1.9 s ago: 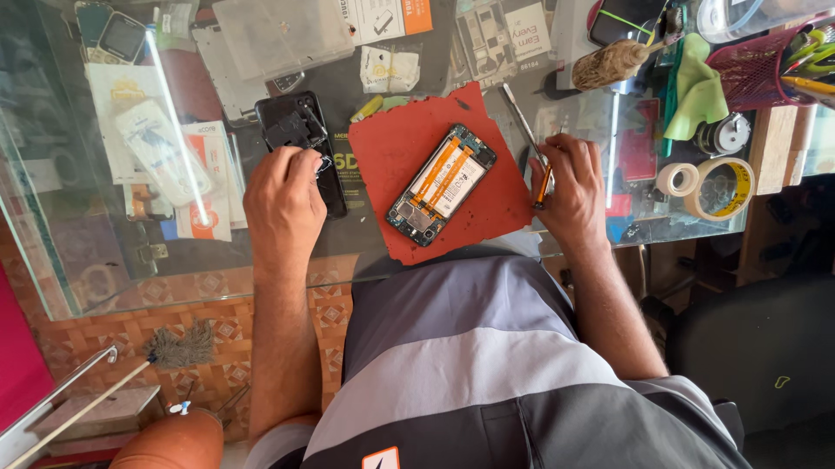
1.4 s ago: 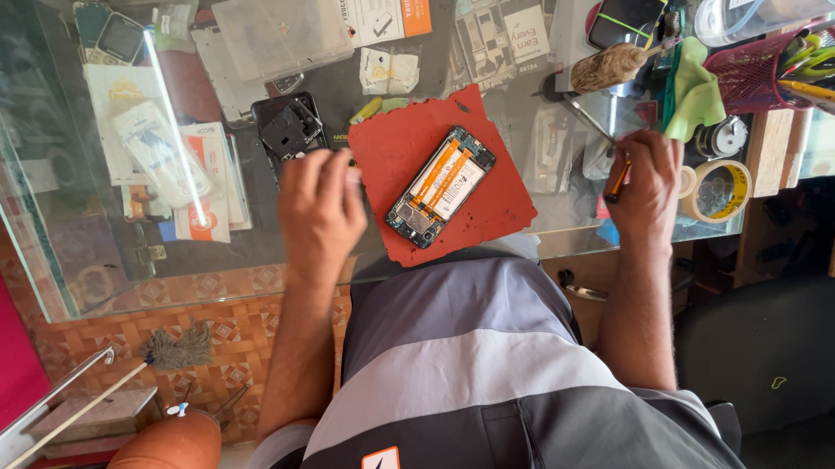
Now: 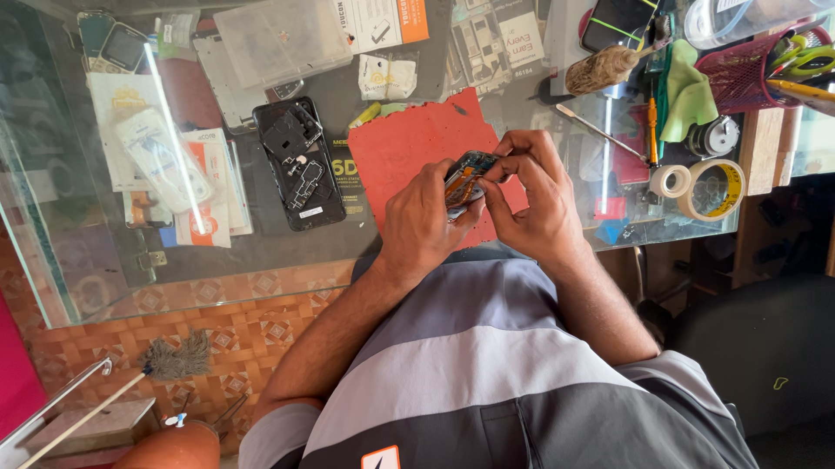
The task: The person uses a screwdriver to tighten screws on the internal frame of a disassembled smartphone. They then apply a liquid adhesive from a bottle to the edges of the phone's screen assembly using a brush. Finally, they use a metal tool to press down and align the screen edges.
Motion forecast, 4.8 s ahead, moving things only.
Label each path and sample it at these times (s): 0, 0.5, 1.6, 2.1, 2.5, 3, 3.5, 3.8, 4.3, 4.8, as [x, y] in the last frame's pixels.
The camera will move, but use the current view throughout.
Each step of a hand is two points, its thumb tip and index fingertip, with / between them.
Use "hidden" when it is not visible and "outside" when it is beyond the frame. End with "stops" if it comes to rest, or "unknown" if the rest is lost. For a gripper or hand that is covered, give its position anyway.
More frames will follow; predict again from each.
disassembled smartphone with screen: [466, 182] [484, 187] [451, 180] [467, 167] [419, 166] [422, 160] [427, 152] [429, 155] [430, 156] [418, 161]
stained adhesive bottle with nozzle: [600, 70] [600, 70] [600, 70] [600, 70] [600, 70] [596, 77] [552, 168] [561, 188] [562, 179] [534, 203]
left hand: [478, 196]/[451, 162] [490, 211]/[461, 169] [423, 171]/[429, 148] [450, 186]/[456, 131] [427, 145]/[416, 125] [429, 138]/[409, 118] [430, 145]/[414, 113] [437, 146]/[424, 118] [436, 149]/[423, 121] [408, 143]/[399, 119]
right hand: [485, 182]/[495, 173] [498, 197]/[491, 177] [441, 220]/[445, 193] [455, 202]/[470, 205] [588, 147]/[600, 126] [575, 95]/[629, 60] [531, 179]/[563, 139] [535, 191]/[570, 151] [536, 182]/[575, 145] [516, 210]/[535, 176]

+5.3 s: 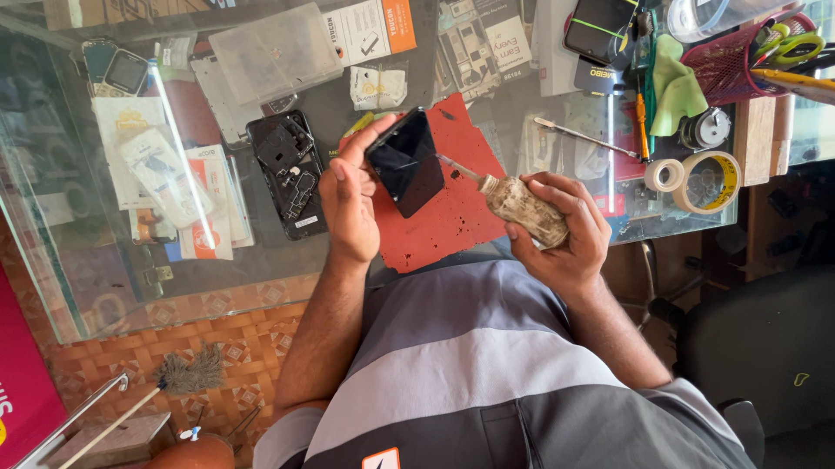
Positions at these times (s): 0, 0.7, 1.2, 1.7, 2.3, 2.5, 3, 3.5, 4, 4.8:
disassembled smartphone with screen: [407, 162] [413, 164] [409, 163] [402, 159] [402, 155] [402, 154] [401, 147] [406, 154] [364, 201] [375, 191]
stained adhesive bottle with nozzle: [526, 211] [486, 214] [472, 224] [469, 246] [491, 237] [511, 224] [509, 224] [549, 201] [557, 206] [556, 201]
left hand: [333, 163]/[381, 121] [334, 171]/[400, 121] [327, 169]/[397, 118] [329, 142]/[381, 110] [379, 130]/[382, 102] [378, 129]/[381, 102] [378, 120]/[379, 96] [404, 128]/[386, 111] [234, 122]/[295, 156] [286, 119]/[331, 158]
right hand: [505, 217]/[538, 182] [468, 223]/[502, 180] [460, 231]/[485, 192] [464, 258]/[472, 219] [481, 248]/[493, 212] [496, 232]/[515, 199] [495, 234]/[513, 199] [531, 204]/[557, 180] [550, 215]/[563, 182] [554, 209]/[570, 177]

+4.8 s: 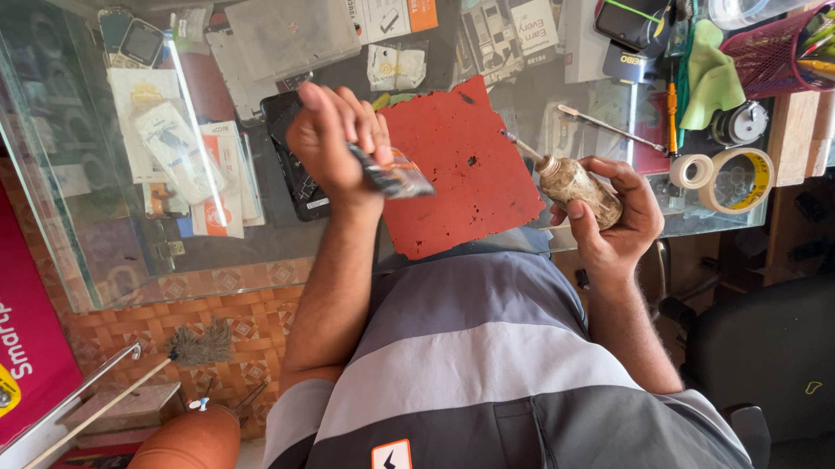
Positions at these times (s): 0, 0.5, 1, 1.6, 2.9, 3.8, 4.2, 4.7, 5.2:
disassembled smartphone with screen: [391, 175] [461, 121] [474, 118] [467, 118] [432, 132] [465, 149] [468, 151] stops
stained adhesive bottle with nozzle: [579, 191] [593, 189] [586, 182] [602, 168] [648, 55] stops
thin metal pry tool: [611, 128] [611, 128] [611, 128] [611, 128] [598, 130] [605, 162] [620, 176] [585, 164] [623, 158]
left hand: [305, 96]/[349, 138] [473, 124]/[457, 86] [476, 123]/[472, 91] [467, 123]/[461, 93] [475, 129]/[416, 106] [501, 148]/[450, 124] [501, 149]/[454, 126] [505, 145]/[453, 124] [509, 149]/[458, 128]
right hand: [574, 201]/[592, 168] [576, 197]/[608, 165] [561, 190]/[603, 158] [582, 175]/[622, 149] [594, 137]/[585, 127] [554, 152]/[565, 146] [551, 153]/[570, 151] [543, 146]/[559, 147] [542, 141]/[555, 142]

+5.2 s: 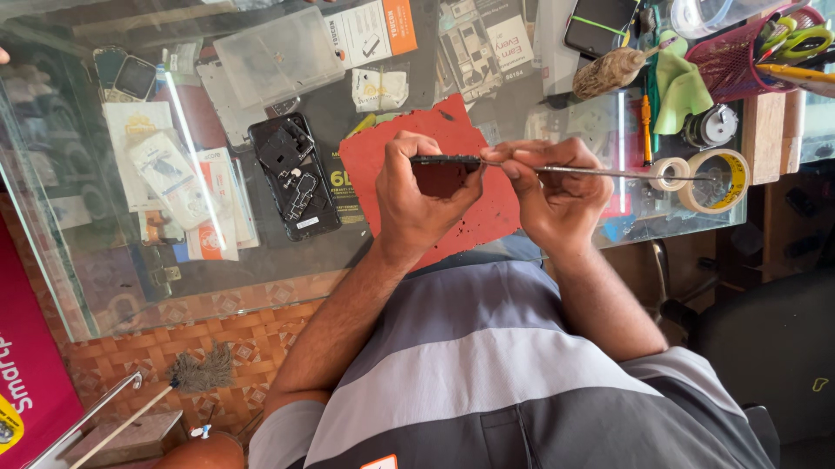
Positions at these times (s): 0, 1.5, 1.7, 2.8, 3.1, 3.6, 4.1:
disassembled smartphone with screen: [445, 169] [432, 189] [427, 185] [426, 179] [426, 177] stops
thin metal pry tool: [587, 172] [528, 179] [528, 171] [530, 170] [527, 167] stops
left hand: [482, 167]/[429, 150] [450, 191]/[424, 176] [446, 184]/[421, 172] [447, 180]/[428, 170] [447, 177]/[426, 167] [446, 171]/[424, 165] [438, 175]/[415, 159]
right hand: [511, 158]/[524, 159] [473, 178]/[488, 185] [470, 170]/[486, 175] [475, 170]/[488, 174] [472, 168]/[488, 173] [467, 163]/[484, 171] [466, 159]/[480, 163]

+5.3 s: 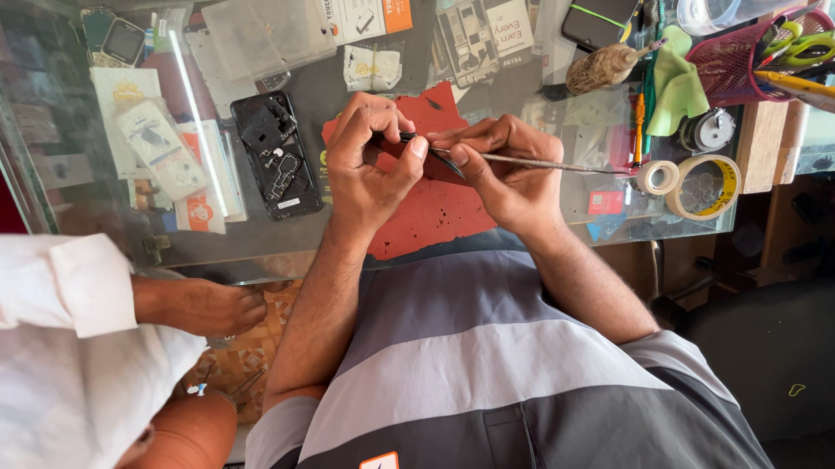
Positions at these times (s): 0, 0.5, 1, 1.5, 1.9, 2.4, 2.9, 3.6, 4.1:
disassembled smartphone with screen: [420, 151] [424, 149] [412, 145] [399, 138] [393, 136] [391, 136] [394, 138] [384, 131] [384, 134]
stained adhesive bottle with nozzle: [601, 68] [601, 68] [601, 68] [601, 68] [576, 102] [502, 167] [499, 175] [556, 154] [607, 94]
thin metal pry tool: [535, 163] [532, 173] [554, 172] [512, 160] stops
left hand: [421, 136]/[396, 137] [427, 131]/[402, 132] [389, 114]/[369, 122] [381, 107]/[355, 116] [381, 93]/[355, 104] [385, 89]/[359, 101] [392, 92]/[364, 104] [369, 84]/[345, 97] [361, 93]/[338, 106]
right hand: [458, 148]/[471, 156] [462, 149]/[475, 158] [529, 143]/[532, 137] [585, 102]/[666, 77] [561, 121]/[603, 84] [494, 180]/[511, 130] [491, 184]/[509, 142] [552, 171]/[573, 136] [583, 116]/[642, 108]

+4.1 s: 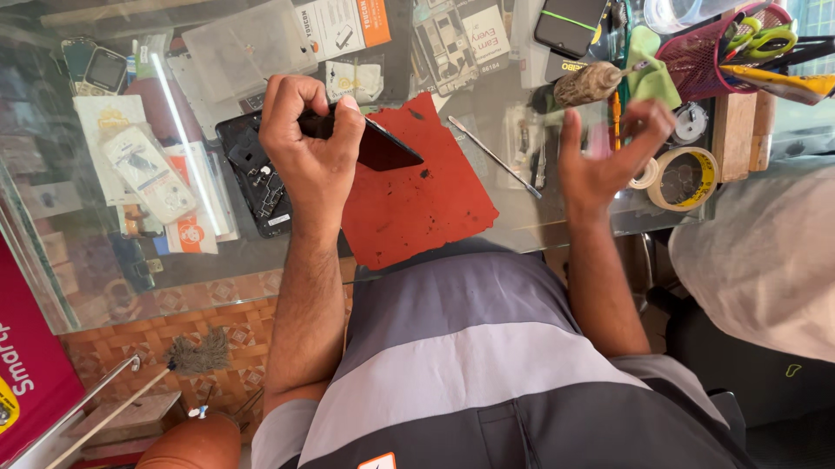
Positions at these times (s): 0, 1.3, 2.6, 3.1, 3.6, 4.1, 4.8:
disassembled smartphone with screen: [370, 139] [386, 163] [391, 169] [375, 167] [382, 164] [382, 158] [370, 152]
thin metal pry tool: [494, 158] [523, 168] [503, 181] [475, 190] [477, 190] [487, 181] [472, 201]
left hand: [346, 99]/[324, 114] [401, 160]/[357, 145] [395, 147]/[363, 149] [365, 143]/[343, 145] [370, 133]/[348, 134] [392, 154]/[357, 130] [377, 143]/[345, 120]
right hand: [564, 111]/[620, 101] [482, 169]/[485, 166] [422, 172]/[435, 168] [412, 179]/[430, 179] [414, 174]/[433, 176] [424, 166]/[439, 168] [419, 172]/[437, 181]

